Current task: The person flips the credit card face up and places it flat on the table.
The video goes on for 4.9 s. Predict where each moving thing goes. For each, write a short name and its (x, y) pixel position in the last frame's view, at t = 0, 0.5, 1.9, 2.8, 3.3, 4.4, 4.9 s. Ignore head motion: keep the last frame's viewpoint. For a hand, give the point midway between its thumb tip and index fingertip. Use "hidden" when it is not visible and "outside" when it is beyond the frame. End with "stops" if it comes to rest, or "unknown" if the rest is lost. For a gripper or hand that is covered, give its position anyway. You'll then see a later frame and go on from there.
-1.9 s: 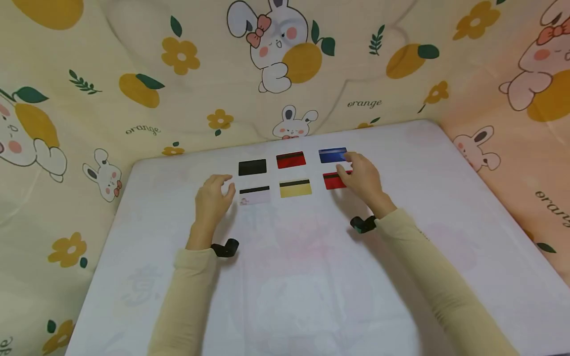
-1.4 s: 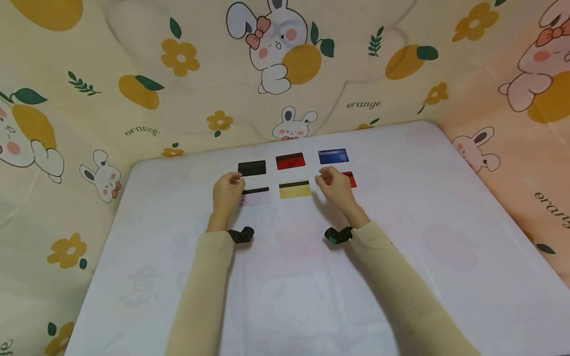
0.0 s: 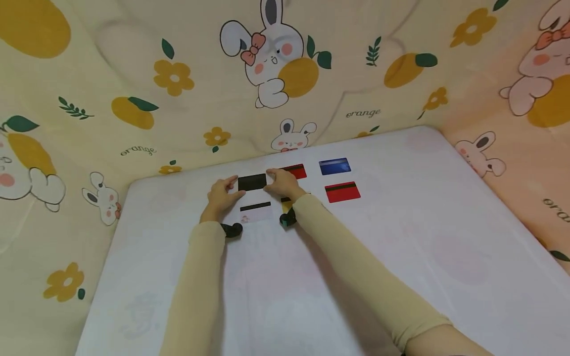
left hand: (249, 183) (248, 183) (249, 190) (260, 184) (261, 185) (259, 176) (252, 177)

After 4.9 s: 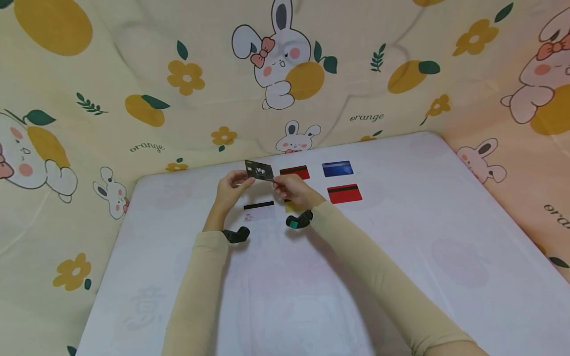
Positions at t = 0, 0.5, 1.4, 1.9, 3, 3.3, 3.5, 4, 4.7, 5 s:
black VIP card: (259, 171) (260, 174) (257, 179) stops
left hand: (257, 176) (253, 182) (249, 185) (247, 188) (263, 186) (274, 183) (278, 182) (284, 180) (284, 174) (289, 176)
right hand: (278, 182) (281, 181) (290, 183) (297, 183) (313, 178) (315, 177) (316, 176) (317, 176) (320, 166) (313, 172)

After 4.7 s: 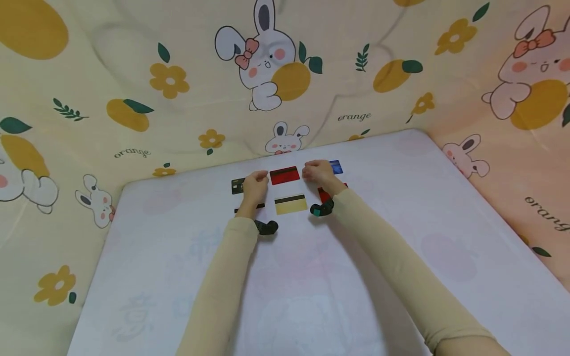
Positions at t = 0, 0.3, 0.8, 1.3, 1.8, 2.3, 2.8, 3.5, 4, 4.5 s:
dark red VIP card: (284, 175) (284, 175) (285, 176) (286, 178) (286, 176) (283, 173) (282, 171) (283, 167) (280, 168) (276, 165)
left hand: (273, 176) (279, 178) (281, 178) (280, 180) (279, 177) (276, 172) (274, 170) (273, 171) (282, 174) (288, 169)
right hand: (309, 167) (303, 172) (300, 174) (301, 177) (301, 175) (302, 172) (302, 175) (301, 171) (298, 171) (291, 175)

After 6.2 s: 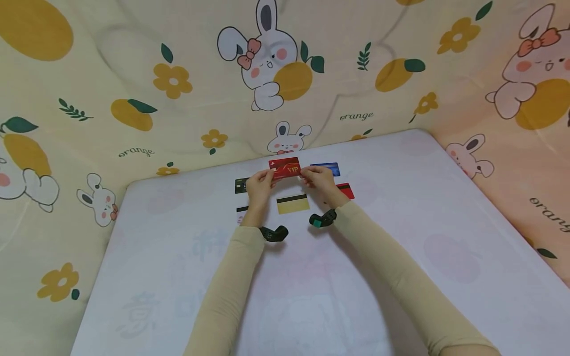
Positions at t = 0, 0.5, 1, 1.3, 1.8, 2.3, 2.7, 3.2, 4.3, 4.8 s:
left hand: (278, 169) (280, 175) (280, 178) (280, 179) (280, 181) (279, 182) (278, 183) (280, 184) (316, 175) (319, 173)
right hand: (307, 170) (308, 173) (307, 175) (307, 176) (306, 177) (307, 179) (306, 178) (309, 177) (348, 162) (351, 161)

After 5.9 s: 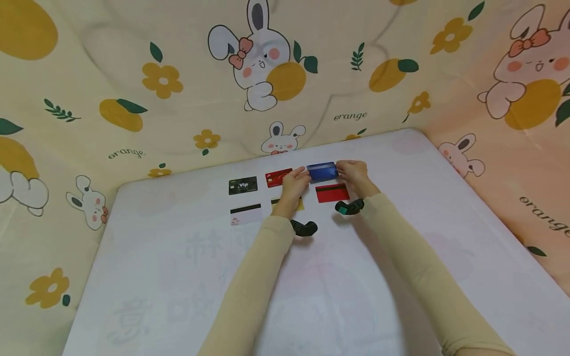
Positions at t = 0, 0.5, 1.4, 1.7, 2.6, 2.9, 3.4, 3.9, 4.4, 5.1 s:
blue VIP card: (322, 172) (320, 167) (320, 165) (321, 163) (312, 164) (315, 161) (319, 159) (316, 157) (317, 157) (316, 162)
left hand: (313, 172) (312, 173) (312, 169) (314, 169) (317, 166) (320, 163) (324, 162) (323, 160) (319, 157) (309, 169)
right hand: (343, 162) (341, 163) (336, 168) (338, 165) (330, 164) (327, 170) (321, 177) (326, 169) (330, 166) (334, 167)

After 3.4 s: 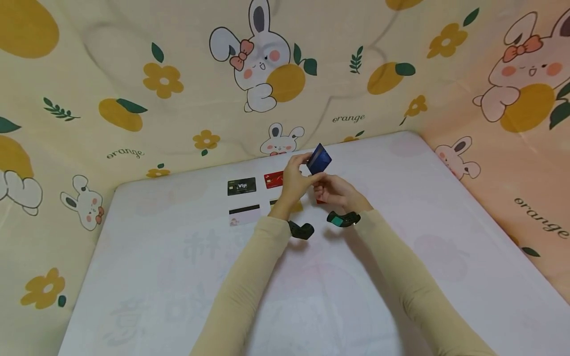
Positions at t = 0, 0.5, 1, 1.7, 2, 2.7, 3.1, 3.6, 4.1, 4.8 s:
left hand: (323, 163) (322, 161) (317, 158) (308, 170) (309, 174) (314, 177) (313, 177) (312, 179) (312, 180) (307, 180)
right hand: (320, 178) (325, 170) (328, 167) (333, 168) (335, 169) (337, 170) (338, 171) (337, 173) (338, 171) (329, 172)

